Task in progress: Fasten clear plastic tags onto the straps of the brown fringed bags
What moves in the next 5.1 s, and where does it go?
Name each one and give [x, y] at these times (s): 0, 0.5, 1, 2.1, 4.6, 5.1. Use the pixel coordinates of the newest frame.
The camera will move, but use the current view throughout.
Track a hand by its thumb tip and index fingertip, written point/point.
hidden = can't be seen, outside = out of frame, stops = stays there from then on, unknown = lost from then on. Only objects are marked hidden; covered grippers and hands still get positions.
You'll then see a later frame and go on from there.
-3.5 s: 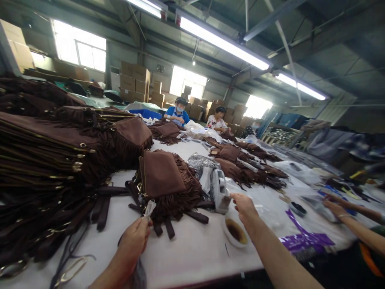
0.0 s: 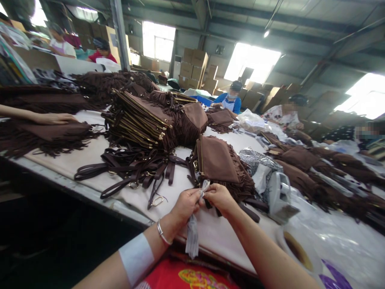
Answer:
brown fringed bag: [217, 161] [217, 161] [217, 161] [217, 161] [235, 168] [281, 137]
clear plastic sleeve: [194, 222] [198, 224] [220, 228] [217, 227] [221, 202] [271, 153]
left hand: [203, 191]/[205, 195] [205, 193]/[208, 189] [208, 197]/[207, 200] [205, 196]/[205, 199] [240, 162]/[240, 160] [282, 121]/[280, 119]
right hand: [203, 195]/[205, 192] [204, 194]/[206, 200] [211, 199]/[212, 200] [208, 196]/[210, 205] [233, 205]/[226, 203] unknown

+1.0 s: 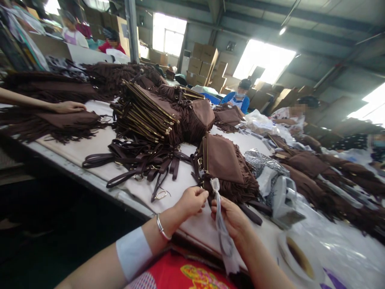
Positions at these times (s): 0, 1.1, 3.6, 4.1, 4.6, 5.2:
brown fringed bag: [224, 160] [224, 160] [244, 168] [297, 138] hidden hidden
brown fringed bag: hidden hidden hidden [284, 147] [284, 147] [256, 168]
clear plastic sleeve: [223, 227] [220, 225] [227, 202] [283, 156] hidden hidden
left hand: [212, 195]/[211, 198] [209, 194]/[209, 197] [249, 163]/[249, 160] [298, 123]/[296, 120] [228, 161]/[228, 159] [232, 178]/[226, 178]
right hand: [216, 198]/[216, 199] [212, 194]/[214, 203] [238, 205]/[230, 203] unknown

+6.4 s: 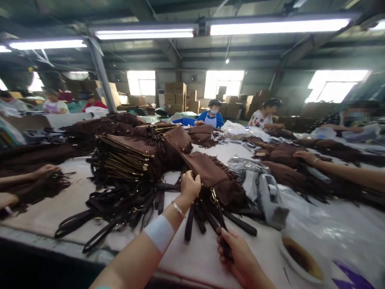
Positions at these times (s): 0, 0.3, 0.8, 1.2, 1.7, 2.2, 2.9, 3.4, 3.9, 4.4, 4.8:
brown fringed bag: [209, 171] [214, 167] [218, 164] [210, 163] [203, 163] [199, 166] [196, 171] [203, 161] [198, 159] [199, 168] [197, 170]
clear plastic sleeve: hidden hidden hidden hidden [246, 182] [224, 223] [215, 239] [212, 229] [209, 221] [217, 238] [219, 261]
clear plastic sleeve: hidden hidden hidden hidden hidden hidden [224, 288] [247, 183] hidden hidden hidden
right hand: [221, 226]/[221, 231] [219, 227]/[216, 239] [213, 233]/[214, 244] [249, 189]/[246, 190] [251, 187]/[247, 188] [222, 207]/[231, 217] outside/[233, 271] [242, 178]/[238, 183] unknown

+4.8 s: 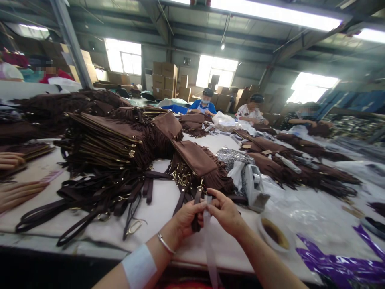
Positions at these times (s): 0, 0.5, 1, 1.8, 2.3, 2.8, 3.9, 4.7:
clear plastic sleeve: [209, 245] [218, 243] [228, 250] [230, 252] [231, 245] [220, 223] [218, 216] [215, 211]
left hand: [206, 204]/[204, 207] [210, 205]/[203, 207] [207, 198]/[208, 199] [208, 196]/[212, 205] [213, 182]/[214, 184] [210, 185]/[208, 188] [207, 177]/[206, 181] [203, 182]/[203, 186]
right hand: [207, 205]/[205, 193] [211, 201]/[208, 207] [215, 214]/[223, 225] [218, 214]/[218, 224] [218, 198]/[221, 213] [215, 191]/[211, 201] [213, 196]/[212, 207] [205, 180]/[205, 189]

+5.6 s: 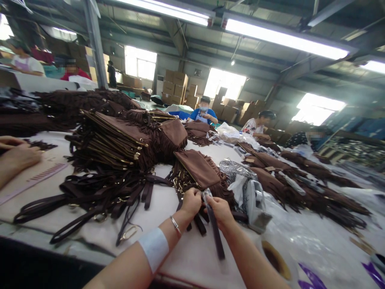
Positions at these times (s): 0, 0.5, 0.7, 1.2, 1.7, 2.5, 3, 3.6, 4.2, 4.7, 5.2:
clear plastic sleeve: [215, 225] [213, 226] [206, 229] [198, 215] [194, 223] [185, 236] [179, 241] [177, 244] [184, 232] [186, 230] [183, 235]
left hand: [203, 193]/[203, 195] [203, 196]/[204, 201] [209, 205]/[209, 213] [202, 241]/[195, 247] [206, 198]/[205, 208] [198, 204]/[198, 212] [196, 210]/[196, 219] [197, 211]/[196, 220] [200, 210]/[197, 219] [200, 210]/[197, 219] [195, 213]/[195, 224]
right hand: [206, 195]/[205, 203] [205, 198]/[205, 204] [201, 198]/[203, 203] [203, 193]/[206, 196] [200, 194]/[202, 199] [198, 207]/[196, 207] [193, 207]/[195, 211] [194, 211]/[192, 214] [269, 203]/[267, 210] [269, 218]/[266, 221] [235, 224]/[236, 232]

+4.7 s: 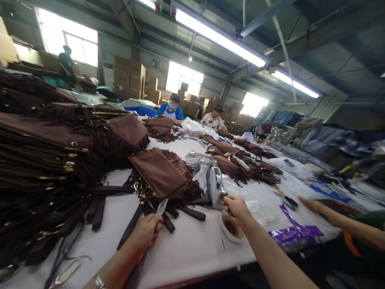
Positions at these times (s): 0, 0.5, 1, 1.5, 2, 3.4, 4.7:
brown fringed bag: [159, 173] [157, 177] [154, 178] [153, 178] [156, 178] [155, 183] [153, 183]
clear plastic sleeve: [147, 239] [145, 246] [140, 255] [140, 253] [145, 251] [164, 267] [165, 265]
left hand: [162, 212]/[161, 222] [158, 217]/[158, 228] [153, 227]/[158, 228] [150, 224]/[152, 228] [154, 224]/[155, 231] [159, 231]/[160, 239] [155, 234]/[159, 237]
right hand: [225, 198]/[223, 201] [197, 213]/[199, 221] [154, 220]/[156, 225] [156, 221]/[156, 228] [162, 224]/[163, 220] [164, 233]/[162, 235] [162, 235]/[163, 242]

